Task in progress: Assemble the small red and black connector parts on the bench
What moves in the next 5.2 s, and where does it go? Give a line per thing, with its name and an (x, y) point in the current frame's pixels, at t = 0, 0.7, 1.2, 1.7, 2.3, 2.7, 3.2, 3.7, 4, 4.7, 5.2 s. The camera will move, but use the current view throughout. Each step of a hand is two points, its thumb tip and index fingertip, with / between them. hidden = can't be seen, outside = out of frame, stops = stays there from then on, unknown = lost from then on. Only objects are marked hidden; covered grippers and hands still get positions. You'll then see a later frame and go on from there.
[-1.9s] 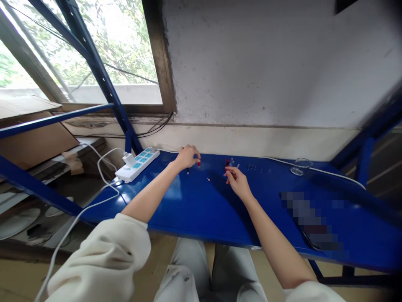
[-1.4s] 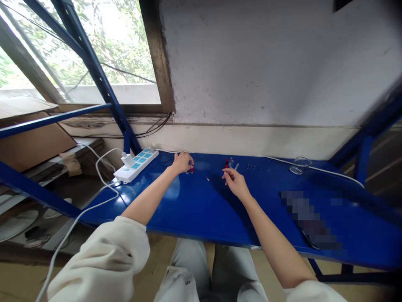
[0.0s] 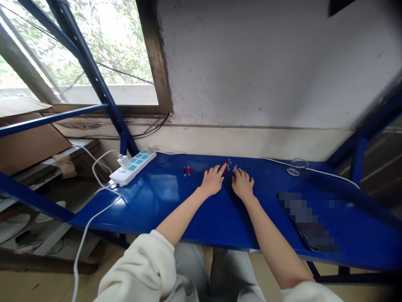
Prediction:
small red connector sleeve: (222, 169) (219, 171) (215, 176) (215, 175) (213, 171) (215, 172) (219, 173) (204, 157) (194, 170) stops
clear plastic insert tube: (234, 168) (234, 168) (234, 168) (237, 171) (221, 172) (224, 171) hidden hidden hidden hidden hidden
left hand: (223, 177)/(226, 164) (220, 172)/(221, 172) (213, 175)/(211, 176) (213, 175)/(211, 174) (210, 171)/(209, 171) (211, 172)/(210, 171) (215, 174)/(215, 173) (205, 157)/(205, 156) (195, 168)/(195, 168) stops
right hand: (234, 177)/(235, 168) (233, 176)/(233, 170) (232, 176)/(232, 171) (239, 175)/(238, 170) (229, 173)/(227, 170) (233, 170)/(231, 169) (226, 173)/(225, 172) (226, 175)/(222, 169) (223, 176)/(219, 173) stops

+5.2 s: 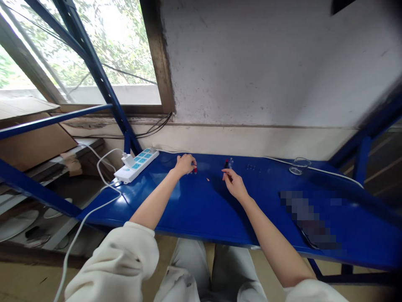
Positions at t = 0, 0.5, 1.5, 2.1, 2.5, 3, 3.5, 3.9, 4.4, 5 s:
small black connector sleeve: (226, 165) (226, 165) hidden (215, 174) (216, 174) (215, 171) (220, 173) (220, 172) (201, 167) (200, 169)
left hand: (195, 167)/(196, 167) (196, 166)/(197, 164) (225, 166)/(227, 166) (214, 174)/(212, 172) (214, 174)/(212, 173) (213, 173)/(211, 172) (217, 174)/(215, 172) (217, 173)/(216, 171) (201, 166)/(202, 165) (199, 167)/(200, 166)
right hand: (225, 174)/(221, 171) (230, 176)/(227, 175) (230, 177)/(231, 171) (226, 173)/(228, 168) (226, 173)/(227, 169) (232, 169)/(230, 169) (227, 170)/(226, 171) (226, 171)/(224, 171) (225, 173)/(223, 171) (224, 174)/(223, 172)

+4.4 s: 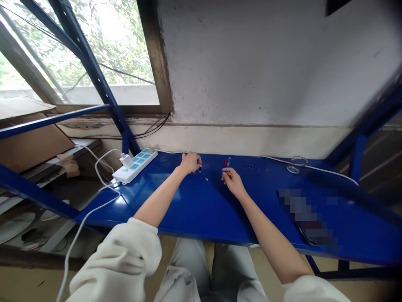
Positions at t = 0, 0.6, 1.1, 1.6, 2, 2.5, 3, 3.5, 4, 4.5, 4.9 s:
small red connector sleeve: (225, 162) (225, 162) (225, 162) (224, 165) (223, 168) (221, 171) (219, 173) (216, 169) (215, 168) (220, 170) (208, 162)
clear plastic insert tube: (229, 160) (229, 160) (229, 160) (229, 160) (229, 160) (229, 160) (229, 160) (226, 166) (223, 167) hidden hidden
left hand: (200, 166)/(201, 165) (198, 167)/(199, 166) (201, 164)/(201, 161) (225, 168)/(228, 156) (224, 164)/(227, 160) (220, 172)/(220, 171) (217, 175)/(216, 174) (213, 170)/(212, 169) (212, 169)/(212, 169) (216, 171)/(216, 169) (208, 160)/(208, 160)
right hand: (224, 172)/(222, 171) (223, 173)/(221, 172) (224, 173)/(222, 171) (230, 174)/(228, 172) (232, 174)/(229, 173) (226, 173)/(226, 167) (224, 170)/(224, 165) (234, 165)/(232, 166) (231, 166)/(229, 168) (225, 169)/(222, 170) (222, 171)/(220, 169)

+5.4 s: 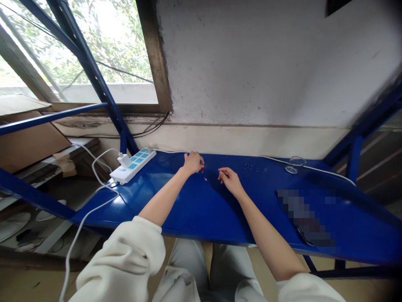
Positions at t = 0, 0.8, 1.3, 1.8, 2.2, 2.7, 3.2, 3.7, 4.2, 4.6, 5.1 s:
small red connector sleeve: (202, 169) (201, 168) (201, 168) (201, 168) (201, 168) (205, 169) (210, 171) (215, 172) (215, 172) stops
left hand: (203, 166)/(203, 166) (203, 163)/(203, 161) (212, 174)/(212, 180) (210, 173)/(210, 179) (210, 173)/(210, 180) (209, 174)/(206, 165) (203, 170)/(203, 163) (212, 172)/(213, 170) (211, 171)/(211, 169) (211, 171)/(211, 171) (212, 172)/(212, 174)

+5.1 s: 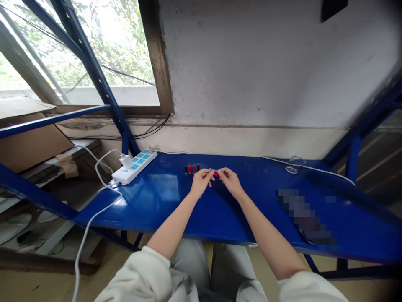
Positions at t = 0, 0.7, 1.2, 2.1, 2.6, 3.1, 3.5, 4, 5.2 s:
small black connector sleeve: (199, 168) (199, 168) (199, 168) (199, 168) (202, 169) (205, 170) (214, 172) (214, 173) (203, 174)
small red connector sleeve: (216, 174) (216, 176) (227, 163) stops
left hand: (213, 171)/(213, 174) (213, 172)/(215, 172) (214, 178)/(217, 179) (216, 179)/(218, 181) (203, 175)/(197, 160) (203, 171)/(205, 168) (212, 172)/(212, 170) (210, 171)/(212, 176) (202, 165)/(203, 172)
right hand: (219, 171)/(218, 173) (214, 179)/(215, 181) (226, 165)/(227, 165) (228, 165)/(228, 163) (229, 169)/(231, 166) (220, 172)/(220, 176) (223, 168)/(222, 178) (221, 169)/(221, 179) (220, 171)/(218, 170)

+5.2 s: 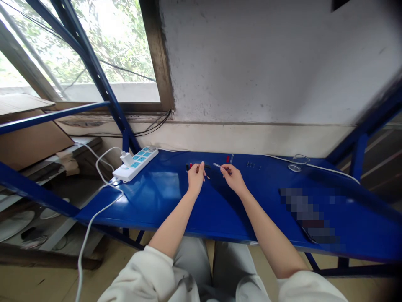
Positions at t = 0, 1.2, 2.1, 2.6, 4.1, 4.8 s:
small red connector sleeve: (195, 167) (195, 167) (195, 167) (195, 167) (216, 169) (207, 167)
small black connector sleeve: (205, 172) (230, 167) (228, 165) stops
clear plastic insert tube: (217, 165) hidden hidden hidden (232, 161) (232, 161)
left hand: (204, 163)/(205, 170) (213, 176)/(214, 178) (215, 176)/(216, 179) (207, 173)/(204, 162) (214, 168)/(212, 168) (210, 166)/(208, 166)
right hand: (222, 169)/(220, 168) (230, 167)/(232, 169) (228, 165)/(229, 165) (229, 165)/(232, 167) (221, 167)/(220, 168) (222, 173)/(221, 172)

